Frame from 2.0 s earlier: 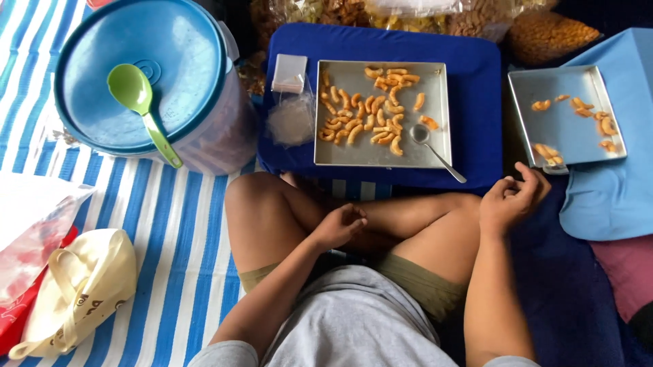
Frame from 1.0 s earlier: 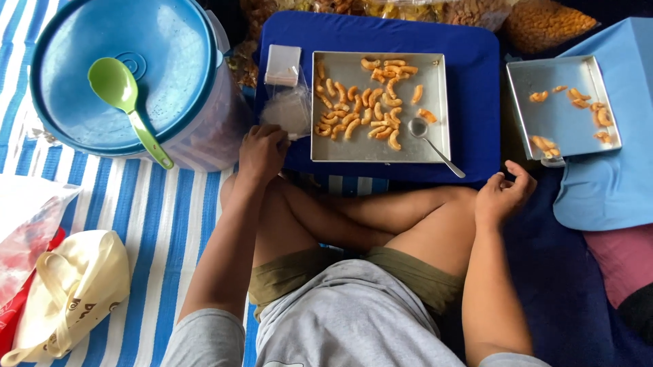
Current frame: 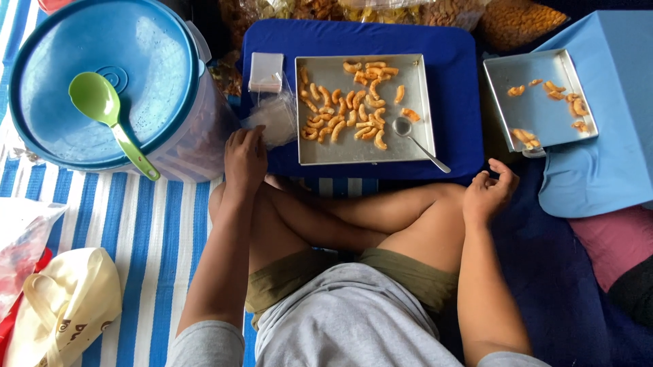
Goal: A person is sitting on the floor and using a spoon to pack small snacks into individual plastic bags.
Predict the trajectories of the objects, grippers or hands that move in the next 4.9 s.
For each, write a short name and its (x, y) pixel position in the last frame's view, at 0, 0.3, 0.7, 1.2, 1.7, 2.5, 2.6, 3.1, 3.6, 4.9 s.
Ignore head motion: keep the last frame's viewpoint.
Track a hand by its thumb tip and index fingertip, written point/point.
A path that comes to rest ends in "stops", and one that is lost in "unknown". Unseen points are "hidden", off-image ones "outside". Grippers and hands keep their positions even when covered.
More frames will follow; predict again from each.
small clear plastic bag: hidden hidden hidden hidden (261, 122) (318, 147) (325, 140) (329, 158) (334, 154) (341, 162)
left hand: (259, 136)/(262, 127) (264, 136)/(264, 129) (261, 137)/(260, 131) (260, 139)/(261, 129) (242, 128)/(233, 121) (323, 157)/(310, 136) (325, 160)/(317, 141) (334, 154)/(325, 159) (332, 158)/(330, 154) (322, 151)/(331, 141)
right hand: (487, 175)/(490, 162) (487, 175)/(491, 163) (487, 174)/(490, 162) (485, 173)/(489, 162) (468, 172)/(465, 162) (335, 148)/(334, 147) (338, 147)/(336, 150) (343, 148)/(344, 142) (341, 158)/(344, 146) (347, 166)/(354, 159)

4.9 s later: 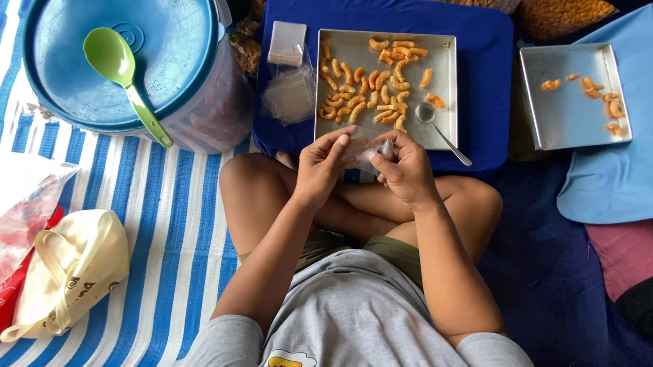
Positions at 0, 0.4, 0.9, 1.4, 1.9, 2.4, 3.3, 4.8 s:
small clear plastic bag: (363, 149) (367, 152) (367, 155) (363, 154) (362, 155) (357, 158) (362, 166) (291, 152)
left hand: (345, 137)/(356, 126) (355, 143)/(362, 132) (353, 140)/(362, 129) (348, 142)/(356, 132) (335, 136)/(345, 125) (344, 134)/(357, 122) (352, 139)/(362, 142) (267, 130)/(286, 127)
right hand: (369, 153)/(376, 147) (369, 151)/(376, 148) (366, 158)/(374, 159) (363, 154)/(367, 155) (366, 154)/(370, 159) (352, 157)/(357, 167) (353, 157)/(359, 163) (455, 149)/(455, 137)

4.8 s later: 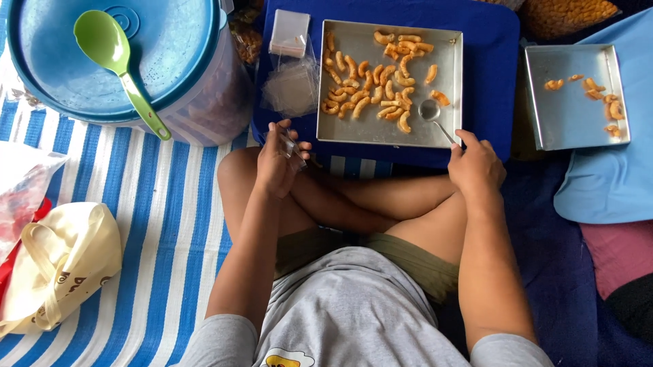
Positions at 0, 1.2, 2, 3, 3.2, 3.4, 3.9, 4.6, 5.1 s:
small metal spoon: (443, 129) (370, 93) (440, 67) (413, 131) (400, 121) (400, 124) (409, 122) (383, 122) (384, 128)
small clear plastic bag: (292, 148) (292, 150) (293, 150) (296, 150) (294, 149) (294, 148) (320, 130) (358, 122) (364, 134)
left hand: (268, 125)/(287, 122) (269, 131)/(288, 127) (272, 129)/(290, 128) (276, 127)/(295, 125) (273, 127)/(293, 127) (274, 128)/(292, 127) (291, 104)/(312, 101) (331, 112)/(340, 98) (342, 119)/(356, 120)
right hand: (456, 149)/(456, 137) (391, 102)/(382, 94) (455, 87)/(450, 80) (427, 138)/(422, 134) (421, 128)/(420, 126) (421, 129)/(418, 129) (432, 128)/(436, 124) (399, 124)/(402, 119) (403, 123)/(401, 127)

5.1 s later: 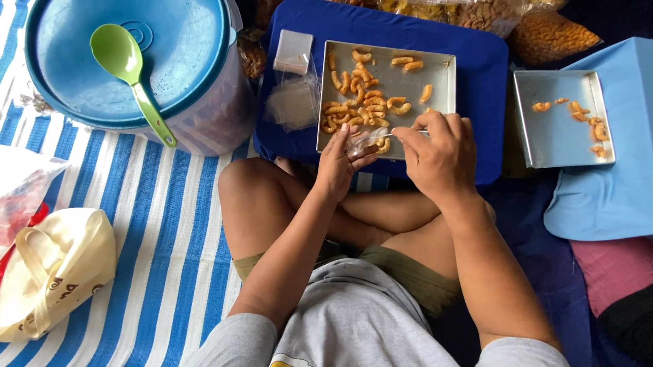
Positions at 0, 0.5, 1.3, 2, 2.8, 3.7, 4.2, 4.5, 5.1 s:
small metal spoon: (386, 134) (374, 139) (394, 124) (404, 64) (402, 104) (398, 140) (409, 121) (398, 130) (402, 133)
small clear plastic bag: (363, 142) (361, 138) (302, 131) (298, 142) (296, 142) (310, 141) (353, 134) (356, 140) (359, 140)
curved orange snack piece: hidden hidden hidden hidden hidden (376, 140) (379, 123) (372, 134) (376, 135)
left hand: (342, 127)/(356, 128) (341, 126)/(353, 133) (282, 121)/(294, 130) (281, 129)/(293, 133) (281, 129)/(293, 133) (295, 127)/(303, 134) (327, 122)/(337, 133) (338, 122)/(353, 135) (343, 127)/(352, 141)
right hand: (402, 130)/(400, 134) (396, 138)/(391, 138) (410, 128)/(410, 125) (421, 75)/(420, 72) (424, 108)/(422, 105) (417, 145)/(417, 142) (433, 128)/(432, 123) (423, 132)/(426, 130) (430, 136)/(432, 134)

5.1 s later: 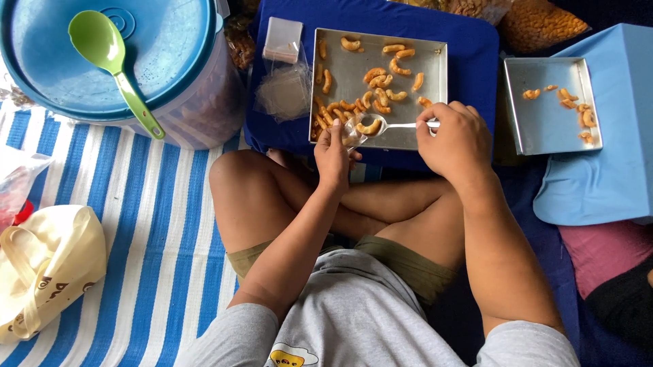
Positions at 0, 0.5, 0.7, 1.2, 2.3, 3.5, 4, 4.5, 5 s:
small metal spoon: (396, 125) (393, 120) (391, 112) (386, 109) (376, 109) (366, 95) (348, 121) (372, 103) (341, 125)
small clear plastic bag: (352, 134) (362, 131) (362, 125) (361, 118) (290, 119) (284, 116) stops
curved orange snack piece: (369, 128) (367, 126) (369, 120) (359, 122) (290, 121) (284, 120) (280, 117) stops
left hand: (336, 121)/(345, 135) (339, 120)/(352, 129) (342, 118)/(355, 123) (339, 117)/(350, 117) (273, 115)/(285, 112) (263, 114)/(278, 117) stops
right hand: (424, 128)/(426, 126) (416, 122)/(416, 118) (417, 114)/(416, 111) (409, 112)/(407, 111) (388, 112)/(388, 109) (384, 103)/(385, 99) (366, 121)/(369, 118) (388, 109)/(390, 108) (353, 129)/(354, 126)

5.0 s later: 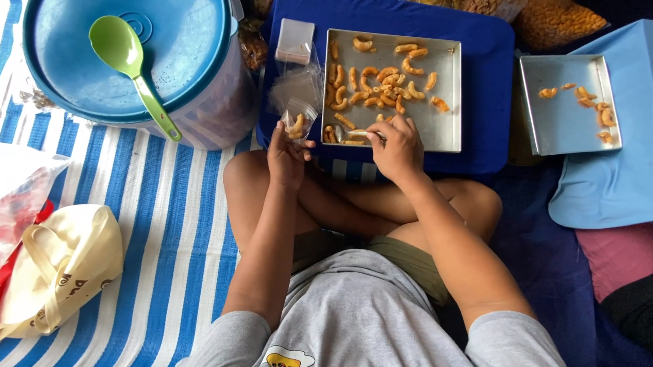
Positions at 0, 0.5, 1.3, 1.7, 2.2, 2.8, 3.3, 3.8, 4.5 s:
small metal spoon: (357, 134) (400, 114) (405, 108) (419, 93) (405, 108) (379, 109) (373, 111) (378, 86) (444, 79)
small clear plastic bag: (298, 121) (330, 125) (375, 125) (377, 123) (371, 130) (301, 116) (287, 116) (283, 118) (289, 121)
curved orange snack piece: (297, 124) (327, 125) hidden hidden hidden hidden hidden hidden hidden
left hand: (278, 122)/(294, 123) (304, 116)/(318, 117) (352, 110)/(367, 111) (351, 113)/(368, 107) (354, 112)/(364, 107) (285, 116)/(292, 114) (251, 121)/(282, 117) (238, 129)/(276, 116) (241, 133)/(281, 121)
right hand: (370, 137)/(371, 135) (417, 119)/(417, 115) (432, 110)/(432, 104) (446, 99)/(446, 95) (432, 108)/(431, 109) (396, 111)/(398, 108) (396, 109)/(397, 107) (401, 88)/(399, 90) (461, 89)/(461, 83)

